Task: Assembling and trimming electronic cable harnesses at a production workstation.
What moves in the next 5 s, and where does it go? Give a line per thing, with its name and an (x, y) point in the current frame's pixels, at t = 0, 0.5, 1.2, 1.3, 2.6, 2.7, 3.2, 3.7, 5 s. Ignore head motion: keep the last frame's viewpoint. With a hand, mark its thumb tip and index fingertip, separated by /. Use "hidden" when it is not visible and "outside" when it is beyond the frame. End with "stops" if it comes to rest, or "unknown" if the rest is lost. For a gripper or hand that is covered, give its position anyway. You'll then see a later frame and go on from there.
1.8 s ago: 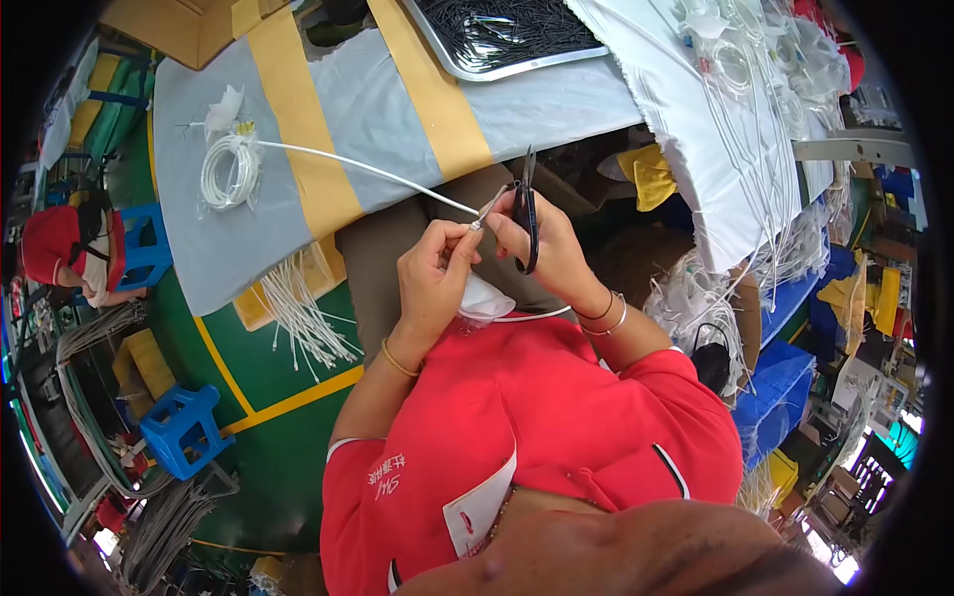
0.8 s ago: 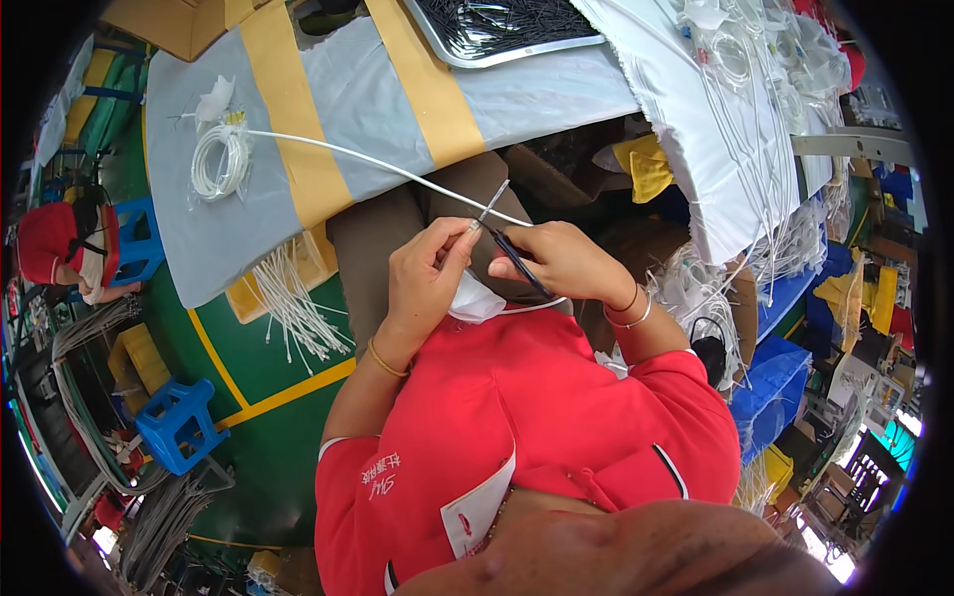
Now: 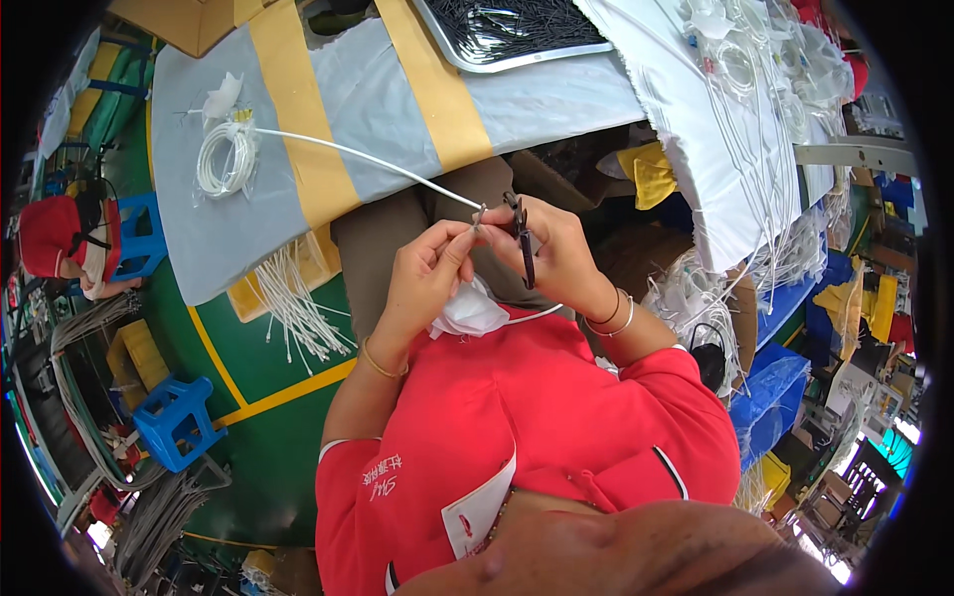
black-handled scissors: (523, 235) (518, 205) (527, 206) (526, 206) (526, 201) (524, 200) (526, 225) (522, 255) (522, 189)
right hand: (489, 235)/(492, 219) (482, 219)/(483, 221) (488, 215)/(487, 218) (488, 215)/(487, 217) (490, 217)/(488, 220) (489, 218)/(488, 220) (498, 223)/(496, 217) (497, 257)/(523, 272) (487, 199)/(494, 216)

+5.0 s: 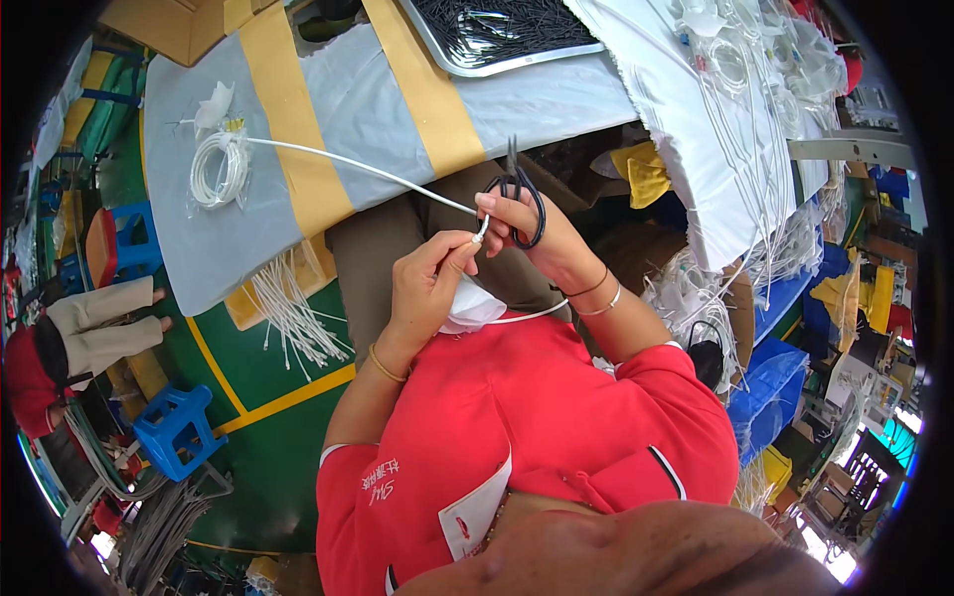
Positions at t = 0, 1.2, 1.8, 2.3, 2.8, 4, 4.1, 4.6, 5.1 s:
black-handled scissors: (516, 194) (520, 210) (523, 209) (513, 208) (536, 211) (536, 197) (536, 197) (534, 211) (521, 263)
right hand: (481, 205)/(488, 221) (486, 231)/(480, 236) (492, 225)/(484, 232) (483, 228)/(476, 236) (495, 217)/(490, 210) (497, 194)/(503, 211) (499, 194)/(505, 210) (502, 209)/(501, 219) (500, 266)/(513, 288)

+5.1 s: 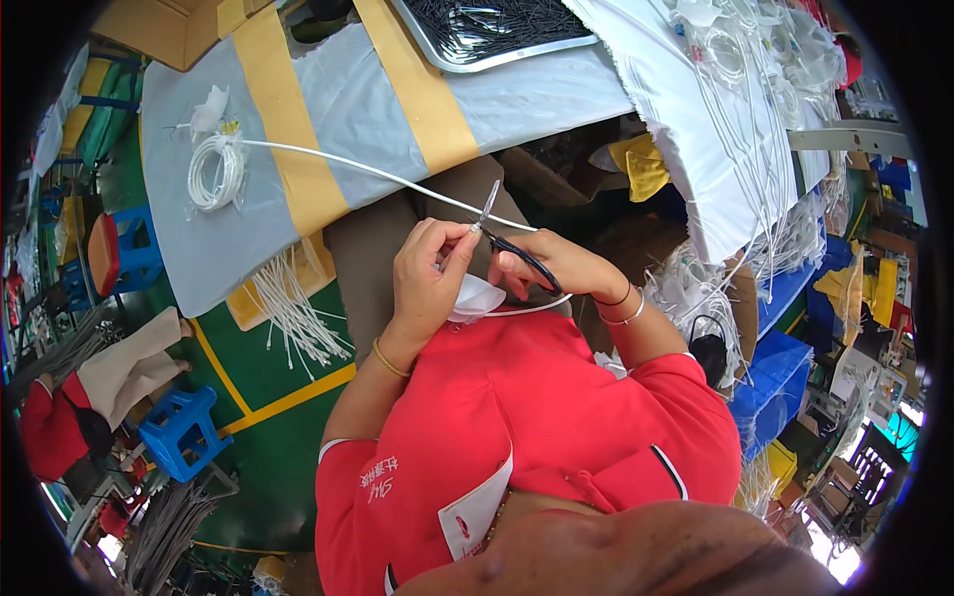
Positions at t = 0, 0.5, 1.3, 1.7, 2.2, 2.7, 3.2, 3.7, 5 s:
black-handled scissors: (517, 258) (513, 255) (520, 206) (513, 204) (509, 202) (514, 205) (518, 207) (518, 206) (614, 158)
right hand: (495, 260)/(510, 283) (495, 266)/(533, 261) (485, 225)/(486, 227) (481, 223)/(479, 224) (479, 224)/(476, 225) (477, 220)/(478, 223) (483, 224)/(486, 229) (481, 219)/(484, 225) (604, 170)/(617, 164)

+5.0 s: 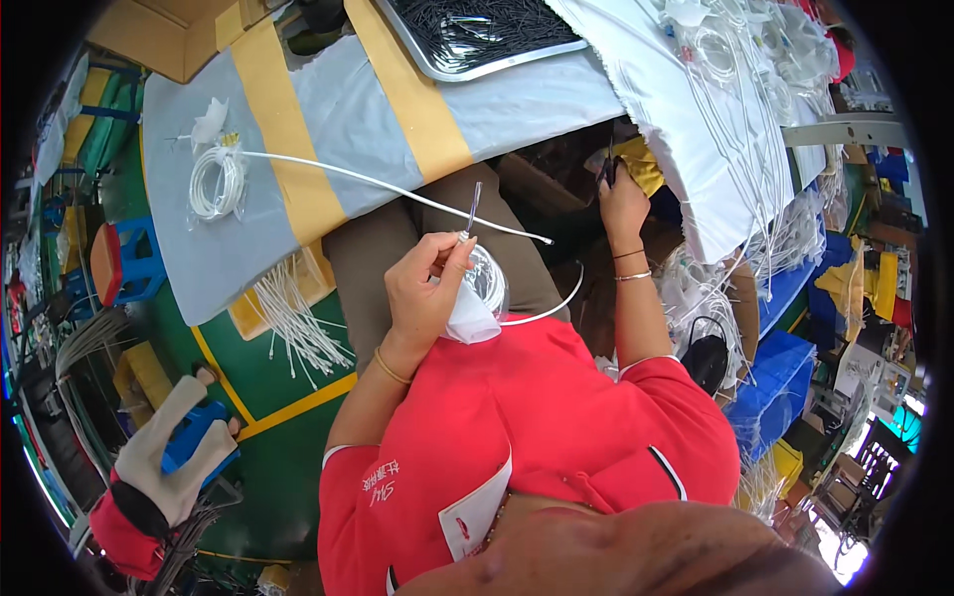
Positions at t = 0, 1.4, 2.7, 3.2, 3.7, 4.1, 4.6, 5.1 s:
black-handled scissors: (610, 164) (509, 105) stops
coiled white cable harness with bagged end: (475, 292) (454, 299) (459, 299) (460, 300) (460, 300) (458, 298) (447, 299) (455, 299)
left hand: (466, 248)/(465, 241) (438, 238)/(448, 236) (448, 248)/(449, 242) (450, 248)/(450, 241) (450, 247)/(448, 241) (449, 244)/(446, 239) (440, 227)/(447, 215) (428, 225)/(430, 219)
right hand: (601, 175)/(614, 170) (479, 184)/(468, 162) (461, 219)/(463, 214) (454, 221)/(458, 214) (454, 219)/(461, 214) (456, 217)/(463, 212) (460, 228)/(462, 218) (467, 217)/(466, 222)

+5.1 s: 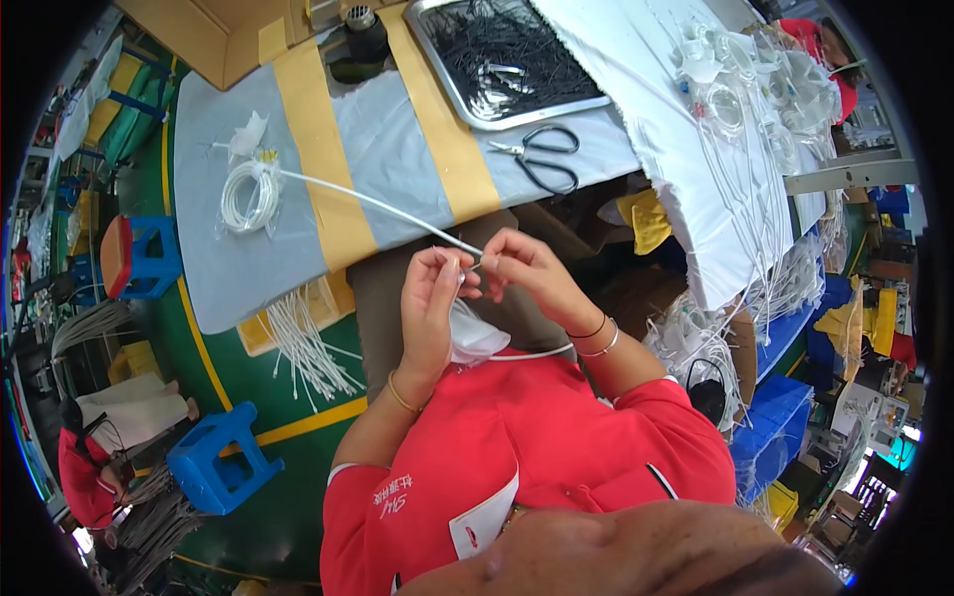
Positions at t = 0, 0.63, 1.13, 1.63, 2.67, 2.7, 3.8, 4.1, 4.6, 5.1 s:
small black heat-shrink sleeve: hidden hidden (504, 86) (478, 248) stops
right hand: (489, 259)/(488, 263) (507, 93)/(513, 88) (514, 78)/(518, 80) (485, 244)/(480, 235) (486, 255)/(484, 244) (487, 254)/(486, 243) (499, 249)/(499, 240) (488, 256)/(493, 246) stops

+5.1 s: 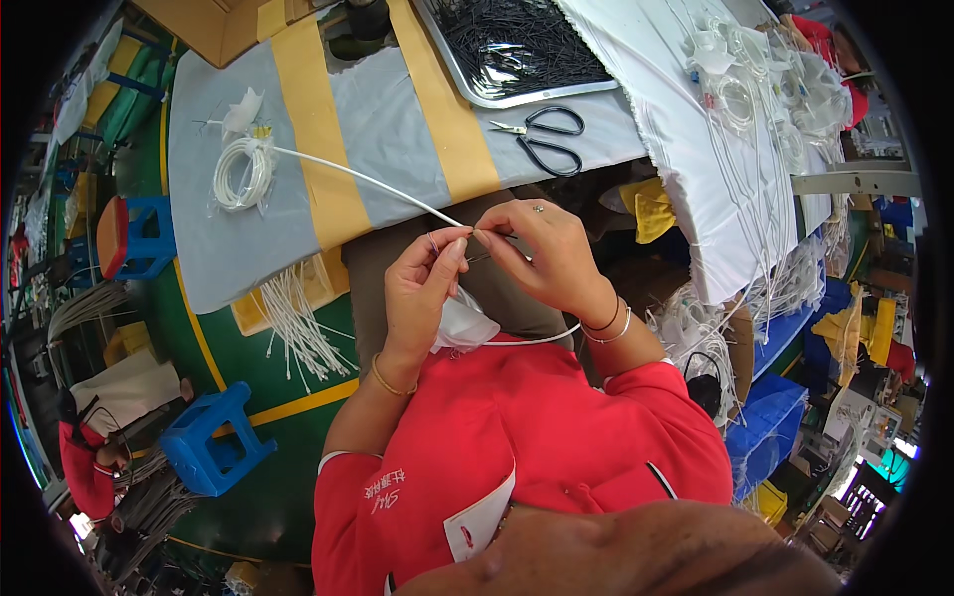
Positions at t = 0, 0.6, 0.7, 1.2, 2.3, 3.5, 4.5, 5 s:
left hand: (456, 247)/(466, 231) (458, 246)/(469, 231) (450, 243)/(470, 229) (421, 232)/(458, 227) (463, 251)/(472, 243) stops
right hand: (490, 238)/(493, 230) (494, 235)/(495, 226) (496, 236)/(496, 229) (485, 239)/(464, 225) (503, 229)/(503, 217) (487, 249)/(485, 235) (494, 248)/(496, 238) (498, 244)/(500, 236)

